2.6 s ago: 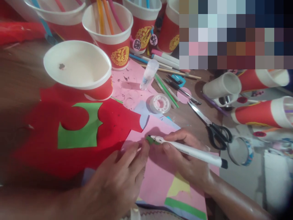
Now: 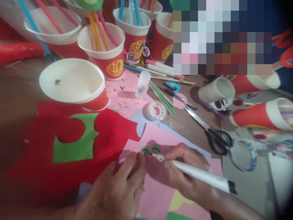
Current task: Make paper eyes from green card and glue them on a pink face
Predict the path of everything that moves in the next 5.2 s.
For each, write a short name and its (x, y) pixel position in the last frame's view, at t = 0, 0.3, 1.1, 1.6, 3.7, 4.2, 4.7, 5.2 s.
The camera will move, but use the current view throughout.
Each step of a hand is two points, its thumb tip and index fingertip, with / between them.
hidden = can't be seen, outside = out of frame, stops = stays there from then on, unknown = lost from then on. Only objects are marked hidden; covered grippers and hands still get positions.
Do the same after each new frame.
white marker with black tip: (194, 172) (204, 159) (190, 153) (189, 155) (211, 173) (205, 165) (207, 166) (209, 161)
small green card circle: (145, 150) (145, 150) (144, 149) (144, 149) (146, 143) stops
left hand: (138, 183)/(142, 171) (137, 183)/(143, 171) (137, 177)/(143, 157) (137, 177)/(143, 157) (154, 177)/(155, 158) (158, 179)/(158, 171) (148, 158)/(156, 153) (142, 145)/(156, 148)
right hand: (167, 159)/(169, 163) (177, 147)/(175, 137) (171, 142)/(167, 137) (172, 143)/(168, 139) (187, 161)/(185, 161) (183, 152)/(183, 153) (183, 155)/(184, 156) (187, 150)/(185, 151)

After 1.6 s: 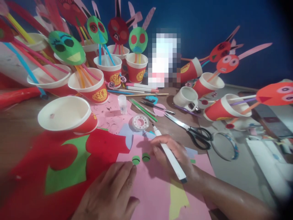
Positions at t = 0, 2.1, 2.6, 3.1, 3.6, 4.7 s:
white marker with black tip: (170, 155) (186, 166) (183, 160) (185, 161) (187, 156) (185, 171)
small green card circle: (136, 160) (137, 154) stops
left hand: (131, 190)/(135, 168) (146, 185)/(146, 166) (146, 183)/(147, 177) (136, 166)/(143, 160) (130, 156)/(144, 156) (130, 155)/(143, 156)
right hand: (156, 147)/(151, 145) (169, 160)/(166, 161) (166, 154)/(166, 155) (166, 156)/(167, 157) (169, 151)/(168, 153) (163, 162)/(164, 165)

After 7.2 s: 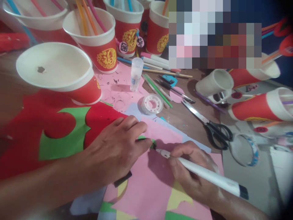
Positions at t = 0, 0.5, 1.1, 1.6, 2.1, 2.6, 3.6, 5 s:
white marker with black tip: (201, 172) (199, 173) (198, 169) (200, 172) (199, 174) (197, 168) (197, 172) (206, 169)
right hand: (172, 155)/(174, 159) (170, 155)/(171, 158) (170, 155)/(172, 157) (171, 156)/(172, 158) (172, 157)/(172, 160) (168, 154)/(171, 157) (171, 157)/(172, 160) (178, 153)/(176, 143)

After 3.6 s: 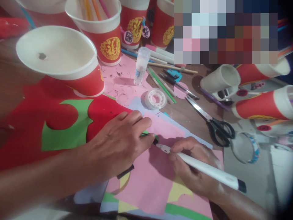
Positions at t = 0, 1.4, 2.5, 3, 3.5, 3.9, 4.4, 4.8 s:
white marker with black tip: (201, 166) (211, 163) (185, 157) (213, 172) (201, 164) (197, 164) stops
left hand: (141, 135)/(147, 140) (141, 135)/(148, 139) (138, 134)/(148, 139) (141, 138)/(147, 140) (136, 136)/(145, 141) stops
right hand: (174, 151)/(175, 154) (182, 148)/(181, 138) (174, 152)/(163, 142) (188, 160)/(169, 147) (175, 152)/(173, 150) stops

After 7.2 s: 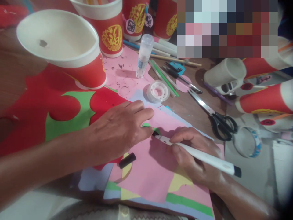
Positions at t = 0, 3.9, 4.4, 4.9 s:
white marker with black tip: (198, 155) (205, 153) (205, 155) (201, 155)

